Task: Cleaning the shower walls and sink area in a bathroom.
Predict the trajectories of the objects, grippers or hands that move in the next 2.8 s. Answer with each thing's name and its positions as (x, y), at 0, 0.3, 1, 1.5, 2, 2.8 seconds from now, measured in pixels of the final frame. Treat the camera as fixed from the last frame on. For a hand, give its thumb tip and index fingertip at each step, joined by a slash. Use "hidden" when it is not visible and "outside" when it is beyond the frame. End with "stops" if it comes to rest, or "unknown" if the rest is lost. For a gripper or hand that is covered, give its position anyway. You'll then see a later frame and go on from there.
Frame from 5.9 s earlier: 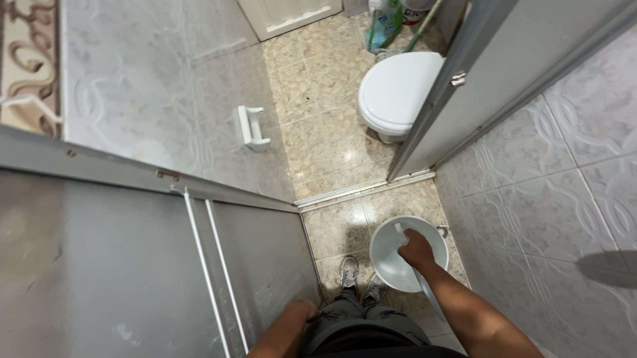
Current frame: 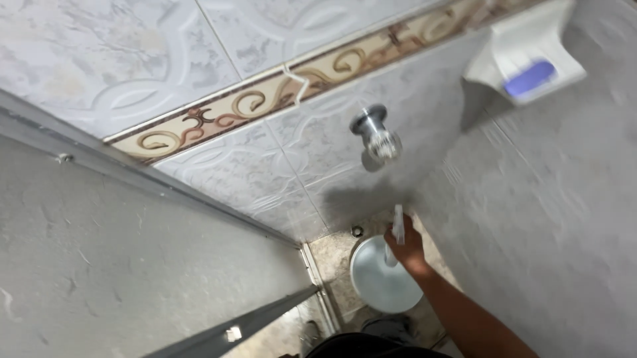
clear spray bottle: (395, 237) (388, 249) (358, 312) (361, 320) (408, 296) (437, 295)
white plastic bucket: (386, 275) (386, 275) (386, 275) (386, 275) (386, 275) (404, 256)
right hand: (390, 228)/(399, 211) (384, 239)/(399, 225) (352, 305)/(373, 295) (343, 314)/(371, 301) (401, 291)/(418, 282) (430, 285)/(448, 280)

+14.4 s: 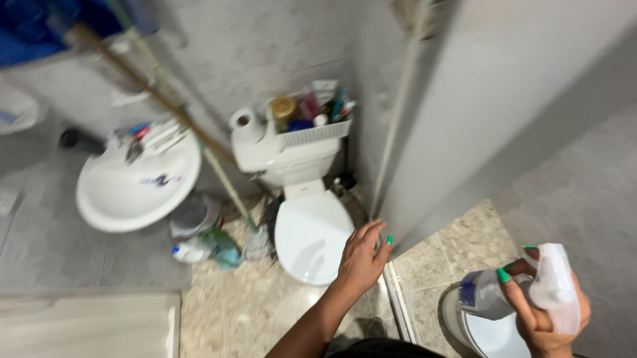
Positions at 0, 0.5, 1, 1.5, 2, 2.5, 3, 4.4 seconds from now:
clear spray bottle: (510, 291) (265, 274) (208, 223) (192, 174) (140, 138) (130, 112) (170, 92) (190, 73)
toilet paper roll: (246, 124) (246, 124) (246, 124) (246, 124) (246, 124) (246, 124) (246, 124) (215, 115)
left hand: (387, 243)/(381, 226) (243, 254)/(241, 239) (187, 240)/(184, 225) (170, 200)/(168, 187) (147, 171)/(146, 159) (139, 146)/(138, 134) (184, 141)/(184, 132) (220, 126)/(221, 117)
right hand: (505, 270)/(530, 256) (311, 262)/(318, 232) (246, 231)/(250, 205) (232, 189)/(235, 169) (190, 162)/(192, 150) (176, 139)/(180, 125) (200, 112)/(210, 104) (207, 91)/(218, 81)

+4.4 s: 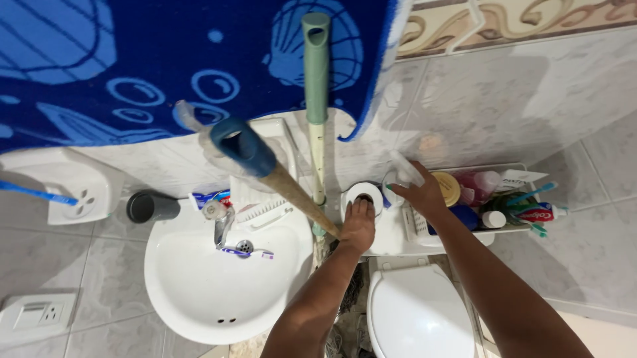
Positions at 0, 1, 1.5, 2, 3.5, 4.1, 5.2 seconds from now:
clear spray bottle: (398, 181) (352, 227) (352, 227) (352, 227) (352, 227) (352, 227) hidden
red and blue Colgate toothpaste tube: (212, 198) (212, 198) (249, 212) (249, 208) (445, 191) hidden hidden
white scrub brush: (264, 213) (264, 213) (264, 213) (264, 213) (264, 213) (264, 213) (249, 266)
toilet paper roll: (363, 200) (312, 252) (312, 252) (312, 252) (312, 252) (312, 252) hidden
left hand: (369, 220)/(370, 203) (272, 307)/(270, 289) (252, 303)/(249, 287) (289, 270)/(286, 242) (327, 273)/(322, 247) (338, 259)/(328, 235) (175, 239)/(165, 229)
right hand: (389, 188)/(402, 166) (289, 276)/(287, 261) (265, 219)/(266, 206) (265, 219)/(260, 209) (450, 182)/(461, 174) (417, 188)/(430, 179) (204, 268)/(198, 253)

